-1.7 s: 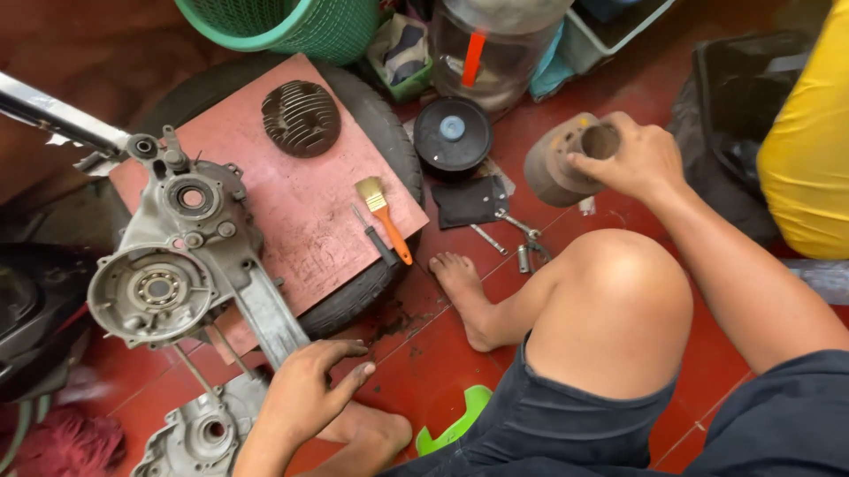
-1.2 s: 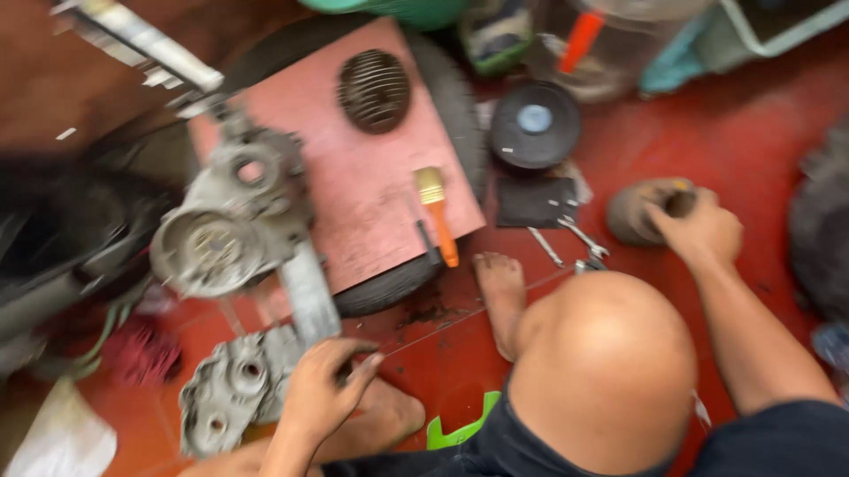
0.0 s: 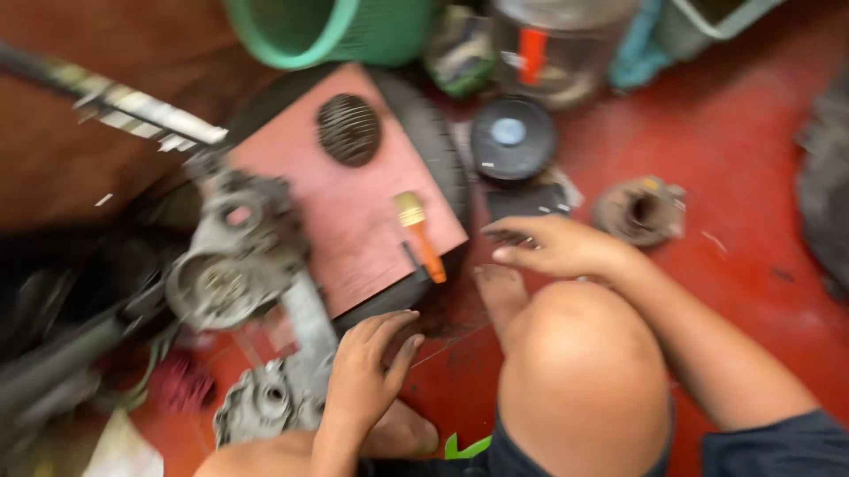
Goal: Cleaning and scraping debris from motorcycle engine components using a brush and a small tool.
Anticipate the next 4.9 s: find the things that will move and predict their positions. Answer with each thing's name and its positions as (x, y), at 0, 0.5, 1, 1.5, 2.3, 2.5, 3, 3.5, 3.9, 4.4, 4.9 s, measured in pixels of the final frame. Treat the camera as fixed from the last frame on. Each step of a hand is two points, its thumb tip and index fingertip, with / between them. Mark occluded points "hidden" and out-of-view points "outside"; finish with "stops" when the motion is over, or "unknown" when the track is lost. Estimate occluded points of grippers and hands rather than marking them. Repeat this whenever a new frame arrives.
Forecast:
grey crankcase half with long arm and studs: (245, 258) (245, 258) (246, 271) (228, 267) (209, 258) (198, 273) (190, 272) (201, 263) (194, 259) (215, 250) (222, 273)
left hand: (421, 335)/(417, 312) (344, 453)/(319, 380) (339, 399)/(324, 371) (271, 327)/(233, 302) outside outside outside (41, 371)/(29, 362) (20, 364)/(13, 349) (39, 386)/(13, 371) (148, 405)/(142, 384)
right hand: (498, 252)/(489, 232) (329, 406)/(309, 373) (352, 395)/(326, 350) (279, 367)/(298, 324) (216, 328)/(176, 255) (197, 328)/(162, 271) (177, 332)/(128, 283) (169, 289)/(115, 254) (251, 193)/(259, 198) (275, 297)/(294, 268) (290, 265)/(289, 267)

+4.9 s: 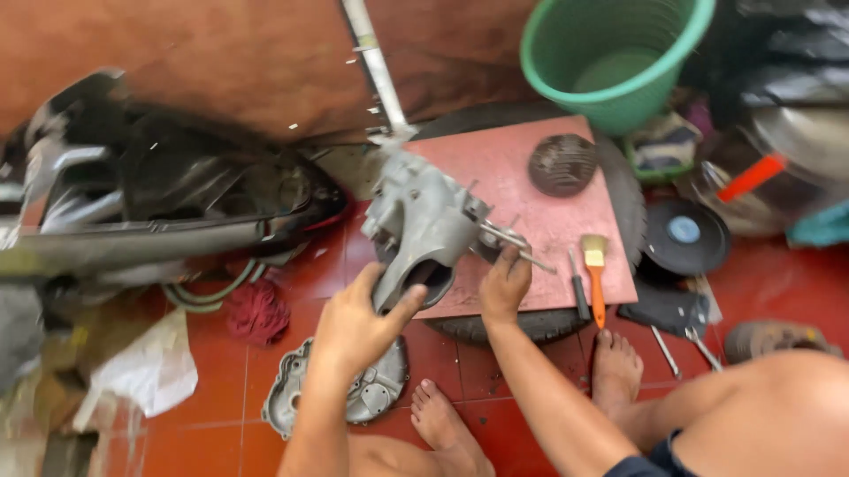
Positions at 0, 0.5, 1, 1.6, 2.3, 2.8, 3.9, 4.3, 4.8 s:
grey crankcase half with long arm and studs: (424, 223) (455, 239) (452, 248) (460, 209) (463, 209) (466, 215) (445, 188) (441, 199) (447, 194)
left hand: (422, 293)/(390, 275) (433, 356)/(493, 341) (507, 361)/(531, 314) (518, 309)/(527, 295) (476, 334)/(483, 347) (429, 231)/(414, 213) (472, 233)/(447, 203) (453, 263)/(438, 240) (464, 253)/(451, 232)
right hand: (515, 244)/(503, 245) (460, 184)/(457, 179) (426, 221)/(428, 212) (538, 330)/(532, 271) (537, 300)/(527, 283) (550, 358)/(531, 292) (534, 283)/(523, 244) (542, 277)/(526, 251) (556, 207)/(565, 162)

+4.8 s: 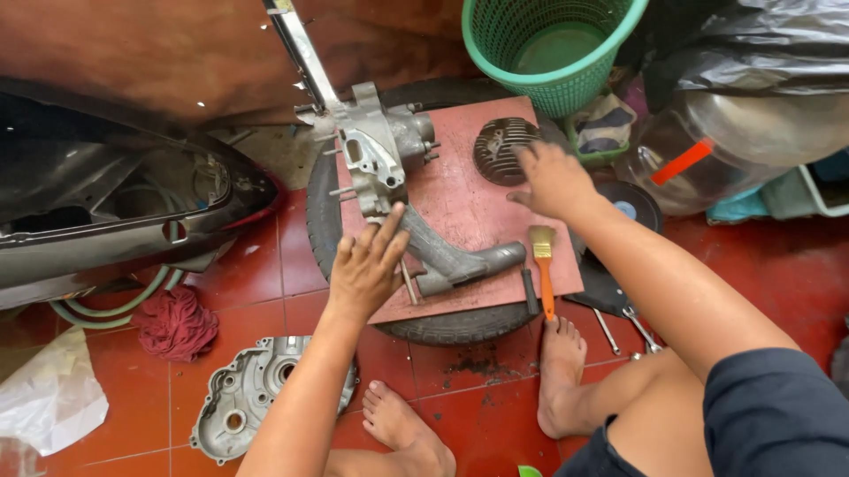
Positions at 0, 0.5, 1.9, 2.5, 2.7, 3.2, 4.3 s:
grey crankcase half with long arm and studs: (395, 192) (403, 184) (406, 168) (411, 173) (403, 179) (396, 166) (408, 173)
dark round finned cylinder head: (507, 150) (509, 149) (468, 263) (468, 254) (459, 249) stops
left hand: (417, 257)/(402, 235) (419, 233)/(406, 239) (409, 192)/(404, 179) (419, 208)/(407, 190) (416, 211)/(408, 188) (404, 198)/(381, 185) (428, 212)/(376, 199)
right hand: (511, 200)/(519, 151) (513, 183)/(527, 132) (455, 282)/(483, 273) (479, 274)/(486, 264) (538, 241)/(540, 234) (533, 198)/(536, 195) (499, 181)/(490, 175)

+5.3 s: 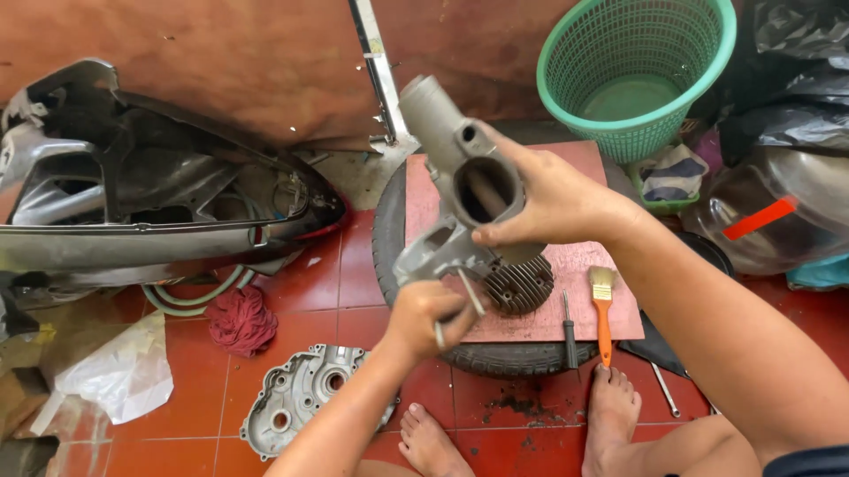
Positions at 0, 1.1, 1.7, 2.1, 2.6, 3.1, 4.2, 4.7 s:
grey crankcase half with long arm and studs: (462, 199) (443, 227) (426, 236) (411, 226) (436, 206) (450, 200) (460, 193) (462, 204)
dark round finned cylinder head: (517, 282) (517, 282) (517, 282) (517, 282) (517, 282) (517, 282) (576, 213) (586, 213)
left hand: (486, 301)/(455, 324) (600, 264)/(573, 274) (571, 213)/(552, 174) (574, 318)/(554, 286) (452, 282)/(406, 240) (461, 254)/(427, 225) (474, 257)/(436, 227) (491, 277)/(452, 244)
right hand: (476, 244)/(467, 127) (484, 238)/(432, 196) (455, 272)/(415, 224) (451, 273)/(433, 235) (469, 288)/(446, 262) (587, 202)/(579, 169) (588, 205)/(578, 175) (540, 224)/(539, 249)

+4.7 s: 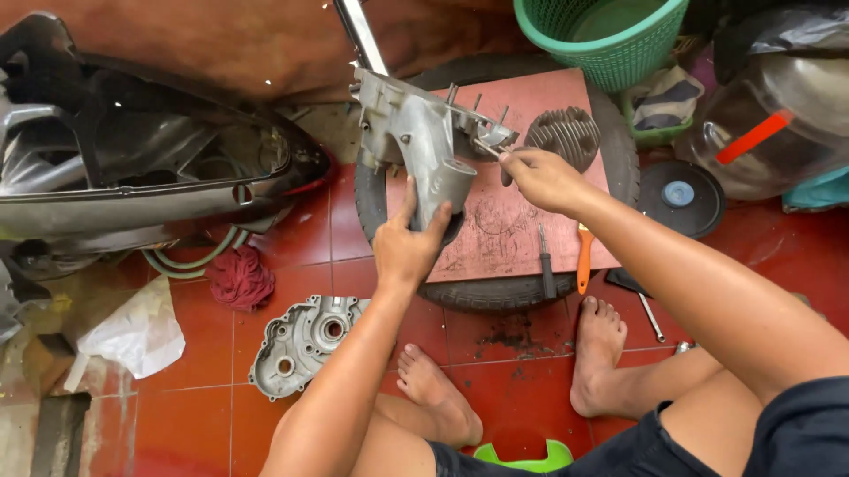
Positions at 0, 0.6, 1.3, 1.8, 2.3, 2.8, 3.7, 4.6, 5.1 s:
grey crankcase half with long arm and studs: (422, 136) (450, 151) (456, 140) (447, 145) (451, 152) (451, 148) (452, 131) (444, 130) (445, 132)
dark round finned cylinder head: (562, 140) (562, 140) (562, 140) (562, 140) (562, 140) (562, 140) (565, 148) (473, 262) (458, 256)
small black-handled screwdriver: (545, 264) (545, 264) (545, 264) (545, 264) (533, 257) (516, 246) (526, 237) stops
left hand: (452, 207)/(417, 180) (477, 251)/(444, 206) (454, 230)/(437, 194) (473, 243)/(440, 228) (477, 254)/(447, 242) (479, 257)/(444, 237) (479, 221)/(450, 217) (474, 185)/(446, 192) (472, 198)/(449, 203)
right hand: (504, 152)/(506, 179) (528, 196)/(529, 208) (537, 228)/(560, 213) (548, 284)/(538, 259) (542, 275)/(531, 254) (533, 238)/(530, 234) (545, 171)/(587, 129) (467, 305)/(478, 237) (430, 287)/(468, 232)

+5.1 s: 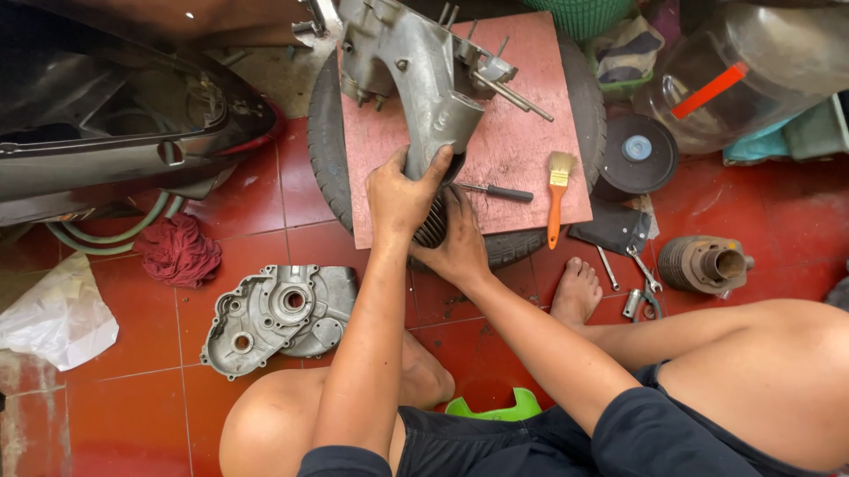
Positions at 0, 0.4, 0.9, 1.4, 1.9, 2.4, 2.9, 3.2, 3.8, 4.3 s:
grey crankcase half with long arm and studs: (422, 73) (423, 73) (429, 62) (430, 79) (426, 78) (422, 80) (426, 87) (422, 81) (429, 100) (426, 104)
small black-handled screwdriver: (497, 191) (497, 191) (497, 191) (485, 194) (487, 193) (489, 195) (491, 198) (486, 199) (481, 197) (467, 194)
left hand: (455, 150)/(425, 158) (452, 145)/(424, 154) (447, 151)/(419, 151) (434, 153)/(414, 138) (425, 160)/(414, 141) (419, 182)/(410, 161) (411, 196)/(402, 185) (402, 221)/(395, 194) (427, 162)/(410, 125) (435, 168)/(412, 116)
right hand: (405, 250)/(442, 190) (396, 251)/(436, 197) (396, 253)/(434, 197) (484, 213)/(489, 191) (488, 215)/(493, 188) (501, 205)/(495, 193) (501, 209)/(499, 195) (495, 211)/(493, 197) (483, 207)/(479, 204) (472, 205)/(471, 189)

